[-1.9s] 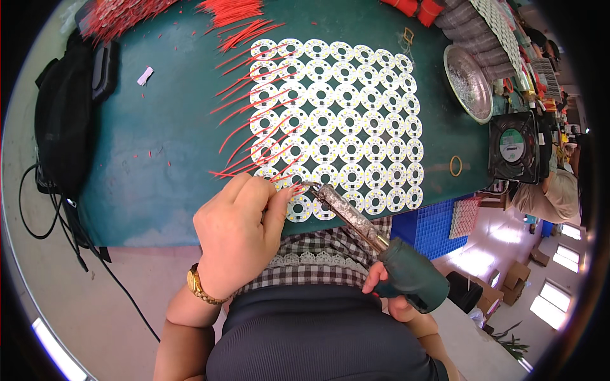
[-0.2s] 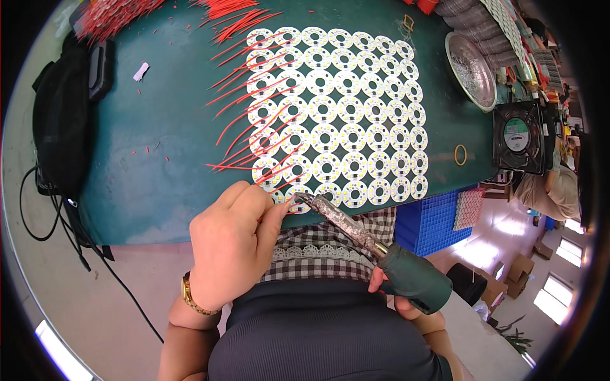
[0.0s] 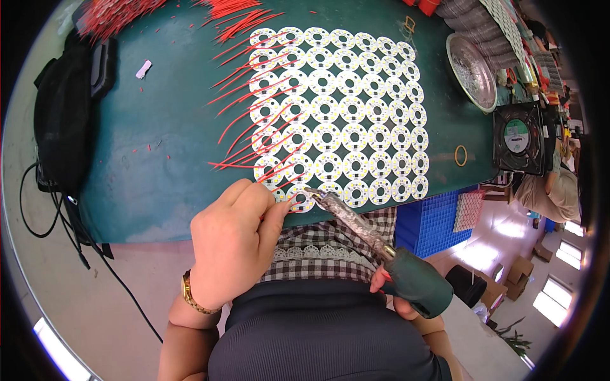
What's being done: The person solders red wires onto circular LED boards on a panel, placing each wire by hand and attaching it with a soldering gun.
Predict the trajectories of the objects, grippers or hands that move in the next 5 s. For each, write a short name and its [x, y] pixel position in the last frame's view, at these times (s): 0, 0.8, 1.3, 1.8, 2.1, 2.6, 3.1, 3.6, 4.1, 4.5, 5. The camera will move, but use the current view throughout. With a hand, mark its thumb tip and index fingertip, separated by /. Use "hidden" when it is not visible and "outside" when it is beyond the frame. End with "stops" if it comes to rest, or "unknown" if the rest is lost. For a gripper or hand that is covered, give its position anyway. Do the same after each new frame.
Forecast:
green soldering gun: [397, 262] [394, 268] [394, 269] [408, 266] [416, 262] [403, 270] [394, 269] [400, 269] [393, 269] [413, 255] [409, 244]
small bunch of red wires: [288, 201] [294, 203] [294, 204] [292, 202] [223, 213] [305, 198] [305, 199] [305, 199] [305, 199] [307, 199] [277, 208]
left hand: [278, 204]/[264, 215] [285, 207]/[269, 218] [285, 207]/[269, 218] [284, 207]/[268, 219] [225, 219]/[208, 229] [304, 203]/[287, 210] [303, 203]/[289, 209] [302, 202]/[287, 210] [303, 202]/[288, 210] [302, 205]/[285, 213] [240, 29]/[228, 26]
right hand: [389, 298]/[375, 283] [390, 302]/[373, 283] [389, 306]/[376, 281] [388, 292]/[376, 276] [396, 321]/[388, 267] [389, 294]/[376, 282] [382, 306]/[378, 280] [375, 297]/[378, 278] [374, 319]/[380, 278] [391, 305]/[386, 264] [394, 289]/[383, 257]

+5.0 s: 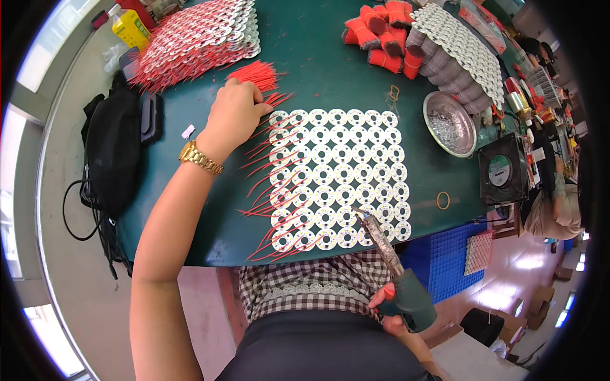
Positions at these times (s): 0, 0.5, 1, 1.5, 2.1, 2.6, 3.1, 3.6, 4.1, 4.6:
green soldering gun: [401, 280] [397, 277] [406, 286] [405, 301] [394, 303] [418, 294] [392, 287] [390, 289] [402, 287] [386, 284]
small bunch of red wires: [270, 101] [260, 94] [317, 240] [317, 246] [317, 246] [311, 226] [320, 225] [321, 224] [302, 224] [317, 217]
left hand: [263, 106]/[254, 102] [256, 97]/[255, 92] [308, 243]/[305, 245] [308, 252]/[307, 254] [306, 253]/[306, 254] [302, 238]/[301, 239] [308, 229]/[308, 231] [308, 229]/[308, 231] [289, 229]/[286, 227] [305, 219]/[303, 221]
right hand: [387, 318]/[380, 294] [383, 325]/[381, 287] [376, 334]/[378, 296] [397, 331]/[381, 320] [383, 342]/[386, 318] [392, 334]/[391, 299] [380, 328]/[371, 308] [372, 334]/[377, 302] [376, 328]/[379, 303] [372, 330]/[374, 296]

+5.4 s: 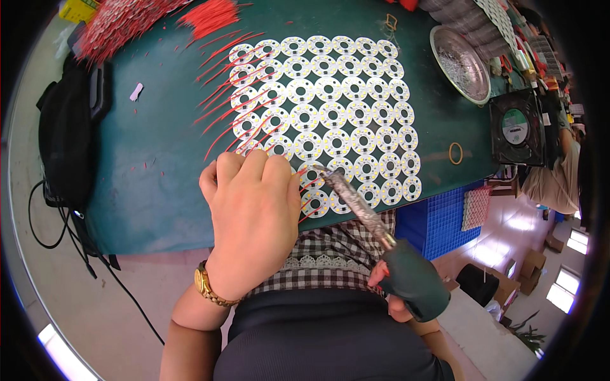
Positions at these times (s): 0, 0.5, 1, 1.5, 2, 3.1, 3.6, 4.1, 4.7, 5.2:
green soldering gun: [395, 251] [429, 244] [395, 239] [382, 235] [396, 235] [382, 221] [379, 219] [398, 232] [393, 196] [397, 200]
small bunch of red wires: [300, 173] [277, 138] [291, 159] [291, 158] [291, 157] [282, 146] [287, 141] [286, 140] [285, 119] [289, 126]
left hand: [285, 177]/[282, 181] [259, 150]/[259, 151] [280, 164]/[273, 169] [280, 160]/[271, 170] [282, 162]/[272, 170] [271, 150]/[262, 157] [279, 147]/[265, 155] [278, 149]/[264, 157] [271, 122]/[263, 122] [277, 126]/[265, 133]
right hand: [375, 310]/[373, 275] [398, 305]/[401, 261] [375, 291]/[370, 269] [362, 300]/[368, 253] [398, 264]/[374, 258] [389, 299]/[365, 247] [378, 290]/[365, 255] [366, 294]/[365, 257] [380, 276]/[371, 214] [398, 288]/[371, 232]

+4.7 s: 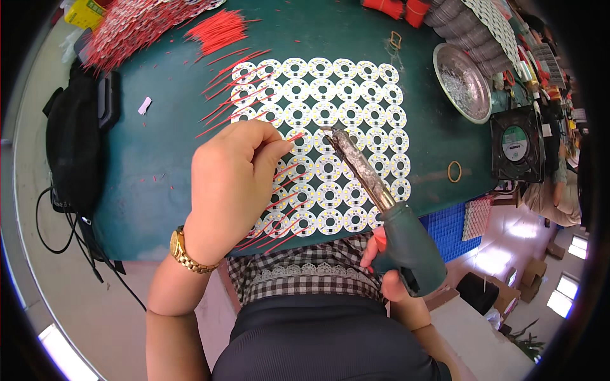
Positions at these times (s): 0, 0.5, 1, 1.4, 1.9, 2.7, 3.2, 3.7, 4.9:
green soldering gun: [393, 213] [395, 218] [381, 223] [388, 232] [403, 224] [372, 216] [411, 222] [481, 182] [392, 200]
small bunch of red wires: [293, 139] [296, 146] [297, 149] [296, 147] [266, 124] [289, 141] [288, 139] [294, 120] [297, 126]
left hand: [279, 142]/[272, 142] [284, 145]/[273, 152] [283, 148]/[272, 153] [286, 148]/[273, 150] [252, 129]/[243, 131] [279, 144]/[267, 148] [276, 144]/[265, 149] [282, 123]/[273, 121] [283, 126]/[276, 126]
right hand: [377, 288]/[371, 229] [393, 300]/[371, 246] [373, 295]/[367, 256] [363, 290]/[369, 254] [376, 283]/[378, 258] [367, 277]/[363, 255] [383, 278]/[384, 246] [471, 267]/[454, 200] [388, 273]/[369, 238]

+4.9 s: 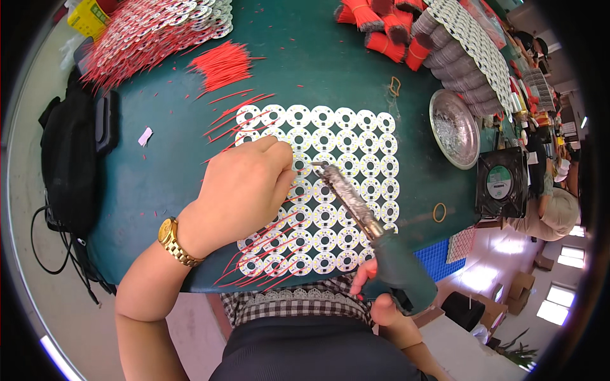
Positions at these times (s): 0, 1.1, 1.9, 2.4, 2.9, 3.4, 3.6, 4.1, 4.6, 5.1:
green soldering gun: [381, 241] [414, 211] [397, 203] [398, 199] [420, 156] [365, 169] [360, 184] [369, 179] [373, 169] [379, 170]
small bunch of red wires: hidden hidden [232, 58] [230, 63] [252, 123] [250, 137] [252, 137] [255, 134] stops
left hand: [284, 172]/[278, 171] [239, 108]/[227, 94] [228, 74]/[222, 70] [227, 65]/[220, 61] [241, 128]/[234, 133] [236, 145]/[231, 149] [237, 144]/[230, 149] [242, 142]/[235, 146] [245, 138]/[239, 143] [247, 139]/[239, 143]
right hand: [377, 307]/[359, 273] [411, 266]/[393, 233] [391, 251]/[374, 223] [389, 250]/[374, 218] [417, 232]/[395, 190] [390, 239]/[355, 204] [369, 265]/[357, 241] [397, 220]/[366, 236] [401, 227]/[368, 224] [405, 236]/[365, 211]

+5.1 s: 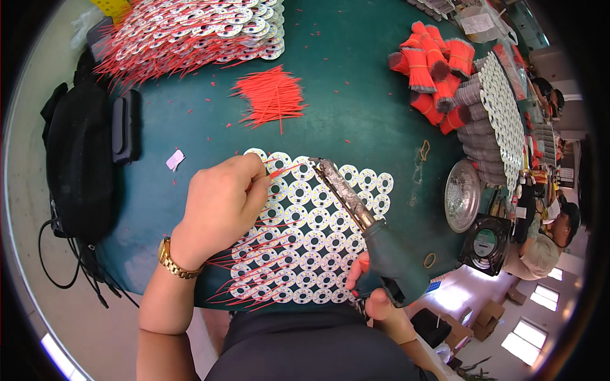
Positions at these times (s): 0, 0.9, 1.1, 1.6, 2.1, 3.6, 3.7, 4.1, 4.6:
green soldering gun: [375, 231] [370, 230] [370, 230] [371, 230] [370, 228] [389, 236] [384, 238] [376, 236] [370, 237]
small bunch of red wires: [275, 174] [277, 174] [278, 175] [279, 174] [279, 173] [301, 166] stops
left hand: [262, 179]/[254, 181] [263, 180]/[256, 183] [263, 181]/[258, 183] [265, 180]/[260, 183] [265, 180]/[260, 182] [290, 170]/[287, 172] stops
right hand: [377, 298]/[353, 257] [372, 295]/[353, 272] [368, 296]/[354, 269] [363, 294]/[353, 269] [365, 292]/[353, 272] [391, 300]/[369, 262] [390, 306]/[366, 260] [379, 305]/[358, 261] [368, 299]/[361, 269]

